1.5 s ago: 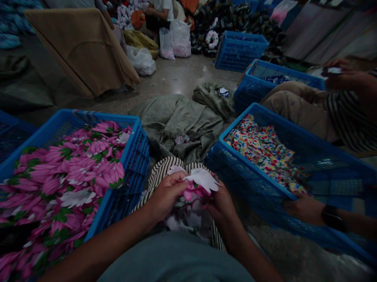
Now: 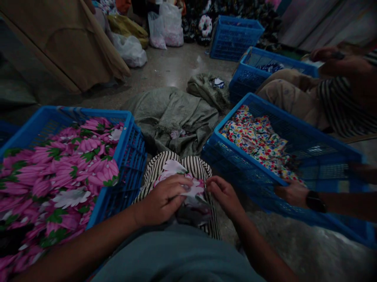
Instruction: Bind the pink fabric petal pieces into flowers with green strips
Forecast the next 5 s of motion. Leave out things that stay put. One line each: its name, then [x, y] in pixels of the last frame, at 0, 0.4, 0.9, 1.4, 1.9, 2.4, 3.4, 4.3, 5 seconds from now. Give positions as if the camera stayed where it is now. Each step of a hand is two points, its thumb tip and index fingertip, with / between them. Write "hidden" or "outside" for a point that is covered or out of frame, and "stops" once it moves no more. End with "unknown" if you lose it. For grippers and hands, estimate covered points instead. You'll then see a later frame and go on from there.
pink and white fabric flower piece: [191, 190] [183, 186] [180, 191] [183, 195] [185, 199] [181, 184] [180, 185] [183, 182] [189, 176]
left hand: [185, 197]/[193, 200] [179, 176]/[178, 180] [182, 174]/[182, 174] [184, 175]/[184, 178] [186, 178]/[186, 182] [177, 166]/[177, 167] [175, 167]/[174, 166] [176, 165]/[177, 167] [190, 188]/[190, 167]
right hand: [207, 187]/[205, 187] [197, 175]/[198, 176] [195, 170]/[196, 177] [195, 181]/[186, 180] [196, 179]/[189, 181] [203, 191]/[194, 186] [192, 186]/[188, 180] [203, 177]/[201, 178] [192, 177]/[193, 177]

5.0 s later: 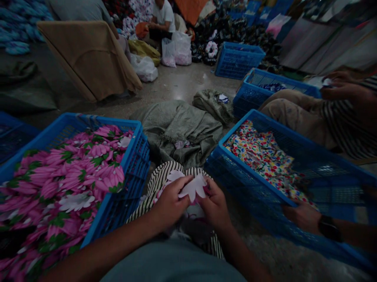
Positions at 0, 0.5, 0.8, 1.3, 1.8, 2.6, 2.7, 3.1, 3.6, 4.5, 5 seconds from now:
pink and white fabric flower piece: [194, 189] [189, 189] [152, 179] hidden hidden hidden hidden hidden hidden hidden hidden
pink and white fabric flower piece: hidden hidden hidden [186, 209] [192, 190] [185, 202] [190, 196] [190, 196] [188, 202] [191, 207] [192, 206]
left hand: [195, 201]/[195, 179] [179, 167]/[189, 184] [142, 152]/[153, 170] [171, 213]/[175, 203] [191, 182]/[191, 191] [191, 187]/[195, 195] [191, 185]/[194, 195] [186, 181]/[188, 188] [193, 188]/[197, 196] [196, 193]/[199, 204] [193, 191]/[197, 200]
right hand: [197, 190]/[197, 189] [201, 181]/[201, 200] [189, 179]/[189, 190] [198, 211]/[203, 216] [199, 187]/[202, 185] [195, 182]/[198, 188] [198, 177]/[199, 183] [213, 189]/[207, 188] [202, 196]/[196, 195] [201, 196]/[200, 199] [202, 197]/[195, 192]

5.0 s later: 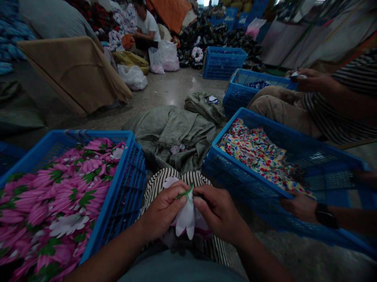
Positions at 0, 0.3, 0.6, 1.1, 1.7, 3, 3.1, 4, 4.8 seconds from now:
pink and white fabric flower piece: [186, 213] [187, 215] [191, 216] [196, 195] [191, 187] [191, 198] [191, 199] [195, 203] [193, 194]
left hand: [187, 197]/[192, 205] [189, 198]/[194, 208] [188, 197]/[194, 204] [189, 184]/[193, 184] [188, 177]/[190, 176] [201, 178]/[195, 182] [203, 178]/[196, 182] [206, 182]/[201, 185] [192, 175]/[190, 175]
right hand: [196, 202]/[189, 197] [195, 200]/[191, 198] [208, 186]/[202, 192] [206, 181]/[206, 187] [214, 172]/[208, 173] [212, 178]/[208, 182] [213, 179]/[204, 181] [209, 183]/[203, 190] [208, 178]/[211, 186]

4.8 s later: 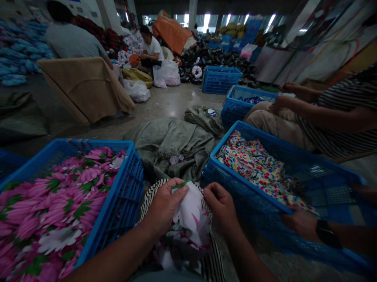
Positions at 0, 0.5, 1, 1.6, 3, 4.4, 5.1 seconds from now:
pink and white fabric flower piece: [190, 206] [189, 212] [186, 216] [187, 223] [192, 204] [189, 206] [177, 192]
small dark thread snips: hidden [202, 192] [218, 181] hidden hidden [207, 198] hidden
left hand: [189, 186]/[187, 186] [194, 194]/[195, 194] [193, 195]/[191, 195] [197, 205]/[195, 206] [185, 198]/[181, 192] [187, 198]/[187, 206] [179, 187]/[179, 185]
right hand: [204, 190]/[207, 197] [198, 197]/[196, 193] [211, 181]/[210, 181] [201, 204]/[199, 218] [204, 195]/[201, 195] [198, 196]/[197, 201] [183, 189]/[188, 193]

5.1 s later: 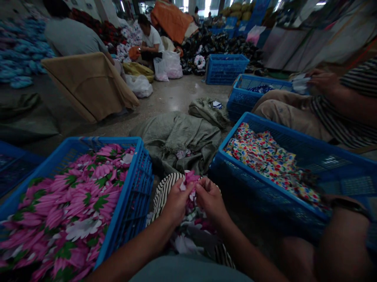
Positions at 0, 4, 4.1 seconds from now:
small dark thread snips: hidden [218, 170] [231, 184]
right hand: [196, 183]/[201, 187] [213, 168]/[208, 170] [224, 182]/[220, 183]

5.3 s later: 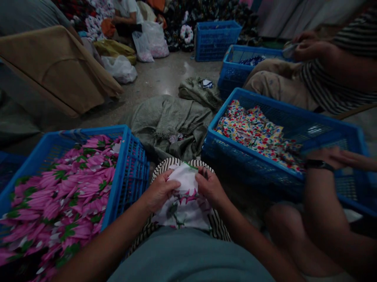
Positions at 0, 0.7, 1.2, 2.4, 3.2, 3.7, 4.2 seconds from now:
pink and white fabric flower piece: [184, 183] [176, 184] [179, 188] [179, 193] [184, 191] [187, 182] [187, 188]
small dark thread snips: [204, 172] [201, 177] [198, 181] hidden hidden hidden hidden
left hand: [183, 183]/[184, 173] [174, 170]/[175, 173] [183, 175]/[185, 179] [186, 180]/[187, 183] [188, 178]/[190, 179] [184, 173]/[180, 175] [180, 170]/[182, 175]
right hand: [196, 173]/[195, 173] [185, 173]/[188, 179] [185, 177]/[183, 177] [190, 183]/[190, 190] [201, 175]/[196, 174] [200, 168]/[202, 174] [204, 160]/[194, 165]

